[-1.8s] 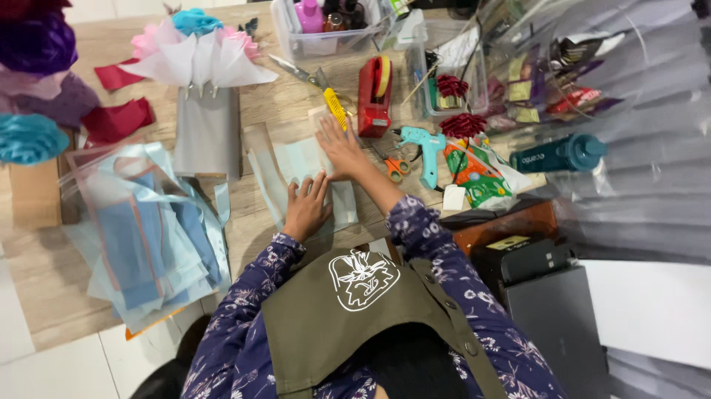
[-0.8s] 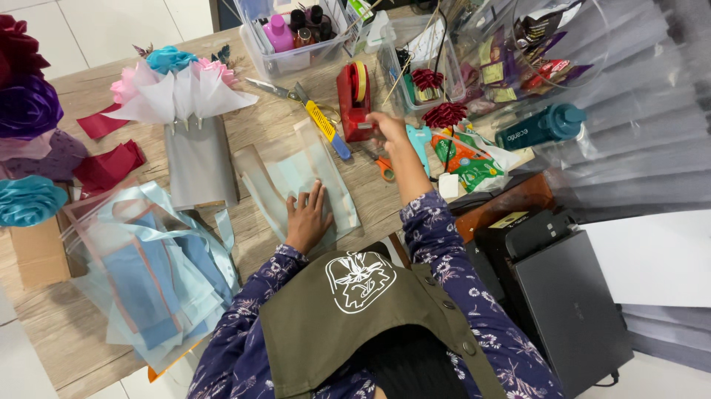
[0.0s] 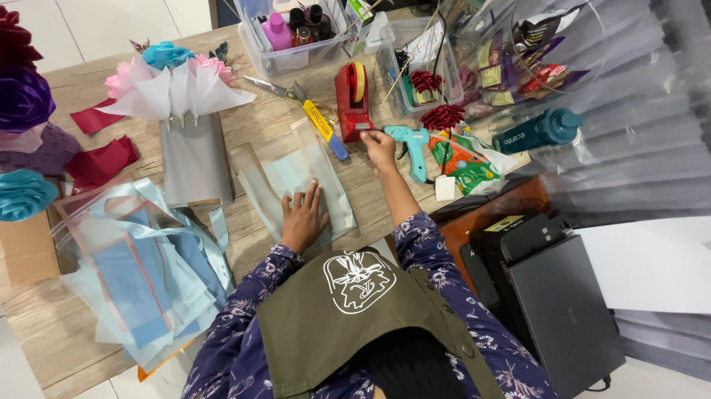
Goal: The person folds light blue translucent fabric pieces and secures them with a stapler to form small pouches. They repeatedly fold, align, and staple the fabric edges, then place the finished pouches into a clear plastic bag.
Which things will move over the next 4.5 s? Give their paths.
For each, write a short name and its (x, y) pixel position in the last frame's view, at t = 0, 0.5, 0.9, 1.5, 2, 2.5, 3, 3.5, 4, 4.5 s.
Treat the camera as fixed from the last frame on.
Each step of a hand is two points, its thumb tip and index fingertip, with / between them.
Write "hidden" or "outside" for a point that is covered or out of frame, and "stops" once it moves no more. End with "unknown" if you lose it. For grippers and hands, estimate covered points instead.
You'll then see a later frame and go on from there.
left hand: (326, 215)/(319, 186) (327, 214)/(318, 186) (328, 216)/(319, 187) (326, 215)/(317, 187) (324, 217)/(317, 186) (324, 217)/(318, 187) (325, 218)/(318, 188) (323, 205)/(312, 177) (321, 203)/(312, 176) (276, 227)/(270, 205)
right hand: (361, 132)/(364, 132) (353, 157)/(352, 156) (323, 174)/(310, 166) (314, 174)/(303, 159) (313, 173)/(304, 158) (311, 176)/(305, 159) (319, 172)/(327, 160) (315, 177)/(337, 166) (323, 198)/(329, 162) (333, 197)/(340, 181)

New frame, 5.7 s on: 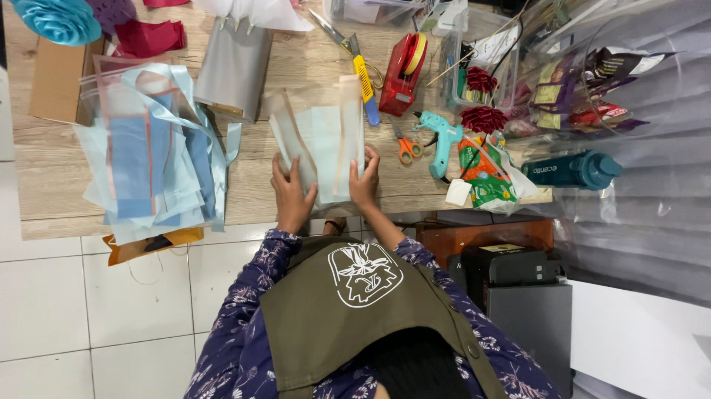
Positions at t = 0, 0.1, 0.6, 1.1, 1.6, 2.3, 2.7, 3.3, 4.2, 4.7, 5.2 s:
left hand: (315, 185)/(298, 156) (317, 186)/(301, 158) (318, 187)/(303, 161) (320, 187)/(304, 159) (320, 184)/(303, 158) (320, 178)/(301, 151) (320, 178)/(300, 152) (325, 179)/(303, 153) (332, 168)/(323, 145) (328, 173)/(323, 149) (328, 173)/(322, 148)
right hand: (354, 160)/(368, 146) (354, 161)/(368, 147) (354, 161)/(366, 146) (355, 159)/(367, 145) (354, 154)/(365, 142) (355, 157)/(366, 144) (356, 156)/(368, 144) (355, 154)/(365, 143) (412, 99)/(412, 99) (401, 91)/(404, 94) (402, 96)/(406, 103)

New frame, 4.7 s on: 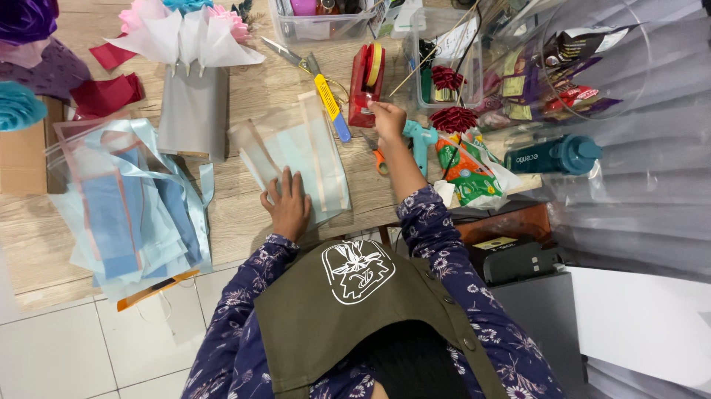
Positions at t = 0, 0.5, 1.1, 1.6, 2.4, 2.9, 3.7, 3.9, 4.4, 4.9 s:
right hand: (368, 103)/(372, 104) (369, 107)/(376, 112) (365, 117)/(369, 120) (319, 148)/(320, 141) (285, 136)/(282, 131) (284, 132)/(282, 130) (286, 131)/(292, 127) (302, 111)/(309, 112) (321, 140)/(303, 127) (300, 128)/(277, 101)

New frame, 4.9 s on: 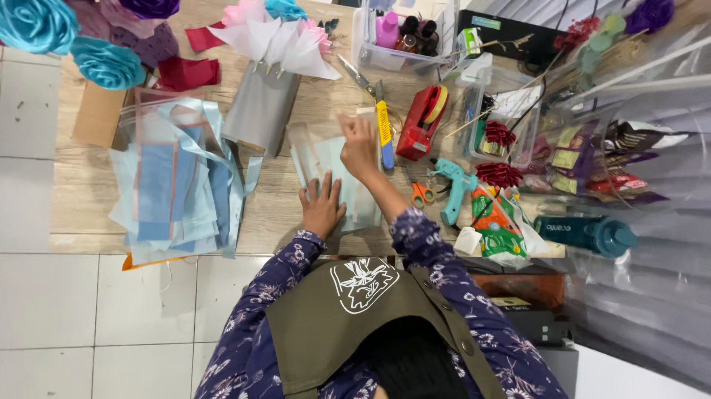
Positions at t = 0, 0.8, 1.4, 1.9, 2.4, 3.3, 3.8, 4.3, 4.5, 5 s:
folded light blue translucent wrapping sheet: (334, 173) (341, 157) (340, 157) (339, 158) (339, 158) (342, 164) (341, 166) (341, 159) stops
left hand: (344, 204)/(339, 180) (345, 194)/(340, 168) (346, 195)/(339, 170) (347, 194)/(340, 170) (346, 194)/(340, 170) (348, 194)/(344, 169) (347, 194)/(342, 170) (344, 185)/(339, 158) (328, 182)/(329, 163) (340, 223)/(336, 197)
right hand: (350, 143)/(338, 114) (420, 134)/(422, 138) (421, 147)/(424, 152) (414, 151)/(417, 153) (408, 168)/(411, 168) (336, 157)/(334, 154) (336, 155)/(347, 134) (362, 156)/(374, 160) (390, 177)/(397, 183) (358, 220)/(349, 208)

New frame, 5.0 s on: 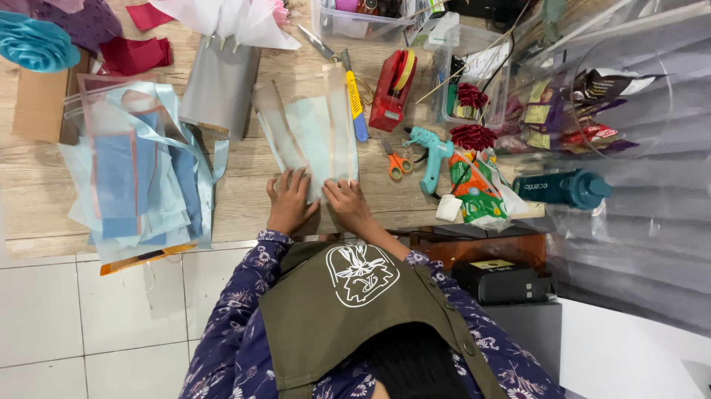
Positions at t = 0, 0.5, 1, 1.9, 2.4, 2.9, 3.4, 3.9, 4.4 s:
left hand: (316, 203)/(309, 177) (315, 186)/(316, 173) (378, 142)/(391, 115) (373, 140)/(392, 122) (319, 160)/(323, 135) (326, 193)/(314, 155) (324, 193)/(314, 154) (321, 186)/(313, 155) (312, 173)/(311, 146)
right hand: (334, 198)/(323, 187) (388, 144)/(387, 137) (401, 110)/(398, 109) (392, 126)/(392, 126) (345, 168)/(344, 162) (321, 181)/(319, 176) (318, 185)/(319, 179) (321, 180)/(319, 150) (316, 181)/(322, 155)

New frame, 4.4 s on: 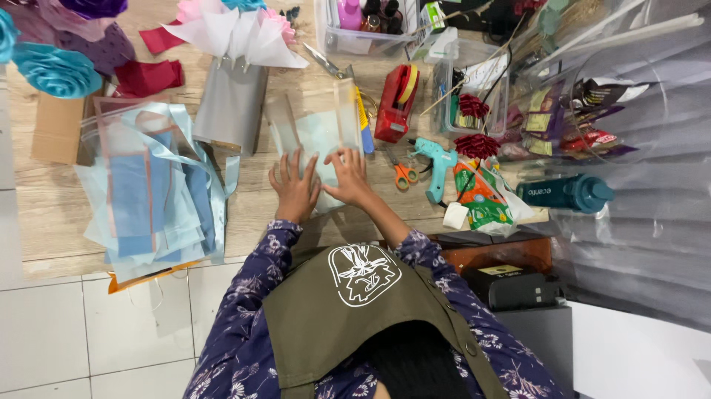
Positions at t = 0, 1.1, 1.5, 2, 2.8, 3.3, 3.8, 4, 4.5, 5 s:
folded light blue translucent wrapping sheet: (318, 144) (317, 145) (315, 135) (310, 130) stops
left hand: (318, 182)/(317, 155) (301, 196)/(272, 165) (314, 191)/(287, 154) (306, 181)/(278, 144) (329, 205)/(338, 181) (332, 165)/(354, 141) (327, 178)/(341, 139) (319, 185)/(327, 172) (324, 190)/(330, 185) (327, 191)/(330, 188)
right hand: (322, 189)/(327, 164) (362, 169)/(366, 163) (336, 186)/(355, 177) (333, 186)/(350, 168) (343, 187)/(349, 178) (348, 196)/(355, 174) (348, 195)/(355, 185) (337, 196)/(346, 195) (338, 189)/(347, 192) (342, 190)/(345, 189)

